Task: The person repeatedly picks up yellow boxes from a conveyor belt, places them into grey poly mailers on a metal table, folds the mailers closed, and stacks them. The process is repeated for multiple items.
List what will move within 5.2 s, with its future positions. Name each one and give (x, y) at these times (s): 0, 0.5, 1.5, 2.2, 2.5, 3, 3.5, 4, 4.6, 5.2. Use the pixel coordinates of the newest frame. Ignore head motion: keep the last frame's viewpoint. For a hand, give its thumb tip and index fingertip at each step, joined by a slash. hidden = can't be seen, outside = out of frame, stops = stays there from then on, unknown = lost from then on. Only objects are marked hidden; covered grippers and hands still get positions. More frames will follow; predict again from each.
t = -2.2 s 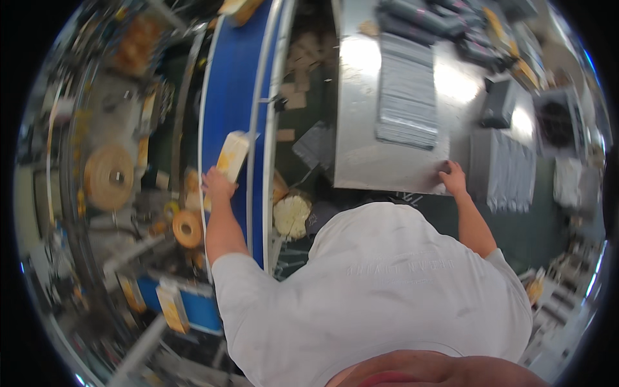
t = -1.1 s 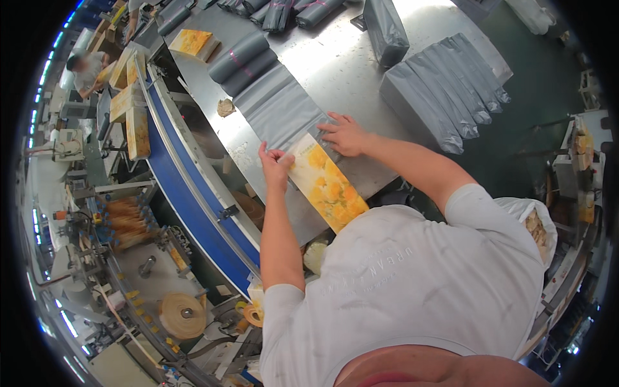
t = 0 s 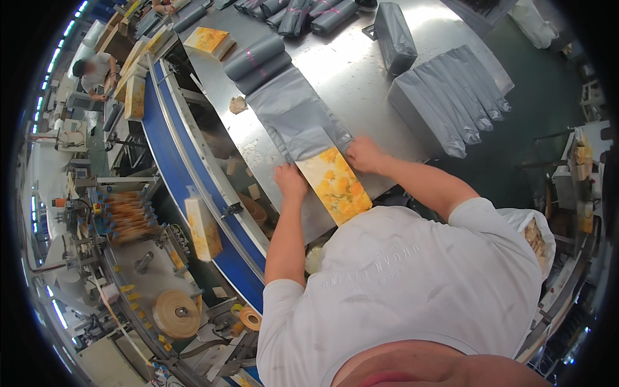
yellow floral box: hidden hidden hidden hidden hidden hidden hidden (267, 294) (260, 197) (333, 188)
grey poly mailer: (298, 121) (312, 142) (313, 139) (305, 128) (298, 127) (369, 126) (403, 123) stops
left hand: (304, 172)/(300, 169) (323, 203)/(317, 206) (320, 210)/(317, 205) (310, 185)/(308, 185) (295, 165)/(296, 168) (358, 194)/(357, 179) (325, 216)/(324, 210) (271, 303)/(255, 300) (248, 203)/(233, 191) (303, 153)/(289, 142)
right hand: (349, 158)/(354, 159) (370, 193)/(372, 191) (449, 214)/(451, 212) (354, 152)/(355, 154) (337, 137)/(342, 137) (402, 152)/(404, 135) (389, 153)/(395, 130) (387, 165)/(382, 145) (335, 185)/(329, 161) (344, 143)/(328, 134)

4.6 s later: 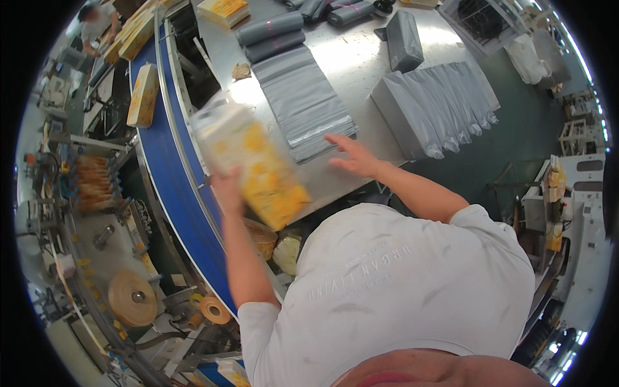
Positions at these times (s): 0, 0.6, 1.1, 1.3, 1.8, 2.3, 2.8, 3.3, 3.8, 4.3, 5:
yellow floral box: (251, 164) (325, 168) (331, 164) (328, 159) hidden hidden hidden hidden hidden hidden hidden
grey poly mailer: (305, 102) (305, 102) (298, 84) (290, 87) (324, 142) (314, 115) (316, 120) (320, 121) (321, 112) (318, 102) (323, 100)
left hand: (239, 168)/(223, 154) (300, 128)/(287, 116) (309, 134)/(293, 132) (302, 141)/(290, 136) (321, 197)/(319, 197) (315, 186)/(312, 187) (321, 188)/(318, 188) (323, 188)/(321, 188) (319, 177)/(326, 171) (304, 152)/(301, 158) (326, 152)/(312, 139)
right hand: (333, 161)/(329, 136) (341, 126)/(327, 115) (344, 128)/(330, 114) (336, 118)/(332, 113) (369, 178)/(370, 179) (330, 176)/(326, 169) (382, 197)/(384, 194) (379, 176)/(381, 177) (375, 158)/(362, 150) (356, 133)/(354, 134) (346, 126)/(347, 113)

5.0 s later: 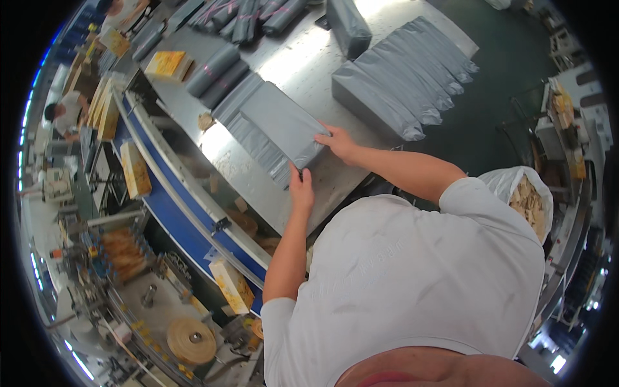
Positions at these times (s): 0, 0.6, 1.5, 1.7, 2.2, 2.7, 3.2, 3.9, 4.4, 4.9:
yellow floral box: hidden hidden (313, 360) (313, 360) (288, 338) (212, 296) (311, 175) stops
grey poly mailer: (285, 124) (365, 114) (413, 80) stops
grey poly mailer: hidden (274, 123) (274, 123) (274, 123) (274, 123) (274, 123) (274, 123) (256, 107) (254, 116) (298, 155)
left hand: (308, 169)/(294, 158) (335, 185)/(333, 179) (296, 292)/(292, 291) (290, 302)/(283, 303) (304, 325)/(287, 325) (218, 296)/(195, 305) (281, 164)/(255, 160) (291, 141)/(271, 140) (270, 166)/(263, 163) (313, 204)/(311, 205)
right hand: (319, 137)/(319, 122) (327, 147)/(334, 118) (382, 109)/(380, 94) (383, 123)/(380, 105) (380, 137)/(380, 123) (361, 148)/(356, 133) (320, 169)/(308, 149) (313, 136)/(290, 124) (306, 136)/(307, 135) (357, 178)/(357, 179)

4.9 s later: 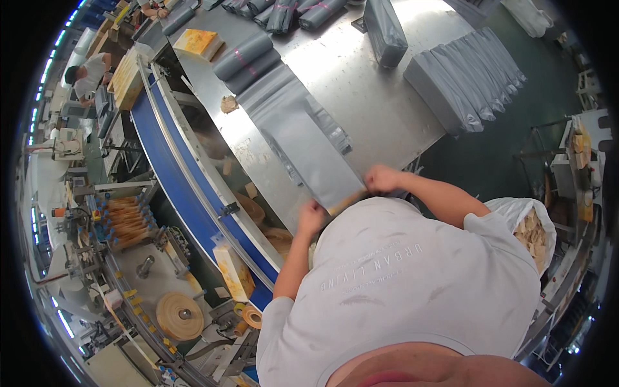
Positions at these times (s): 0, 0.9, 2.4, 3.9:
grey poly mailer: (314, 155) (308, 139) (292, 119) (421, 103)
left hand: (322, 205)/(320, 206) (323, 203)/(324, 202) (300, 160)/(291, 155) (290, 310)/(274, 311)
right hand: (369, 186)/(369, 186) (372, 188)/(375, 188) (324, 140)/(326, 127) (385, 140)/(385, 121)

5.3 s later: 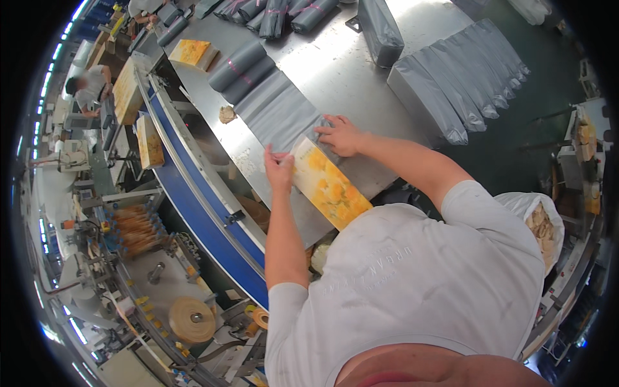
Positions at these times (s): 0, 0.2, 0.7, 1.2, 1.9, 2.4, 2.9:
grey poly mailer: (279, 111) (278, 112) (274, 123) (322, 162) (303, 144) (306, 148) (295, 140)
left hand: (292, 158)/(277, 145) (304, 159)/(297, 144) (302, 172)/(296, 169) (330, 220)/(328, 217) (322, 209)/(321, 208) (328, 217)/(326, 212) (314, 204)/(317, 198)
right hand: (335, 147)/(320, 136) (329, 141)/(309, 126) (329, 138)/(326, 134) (379, 200)/(379, 198) (324, 209)/(320, 204) (448, 206)/(449, 204) (357, 172)/(351, 175)

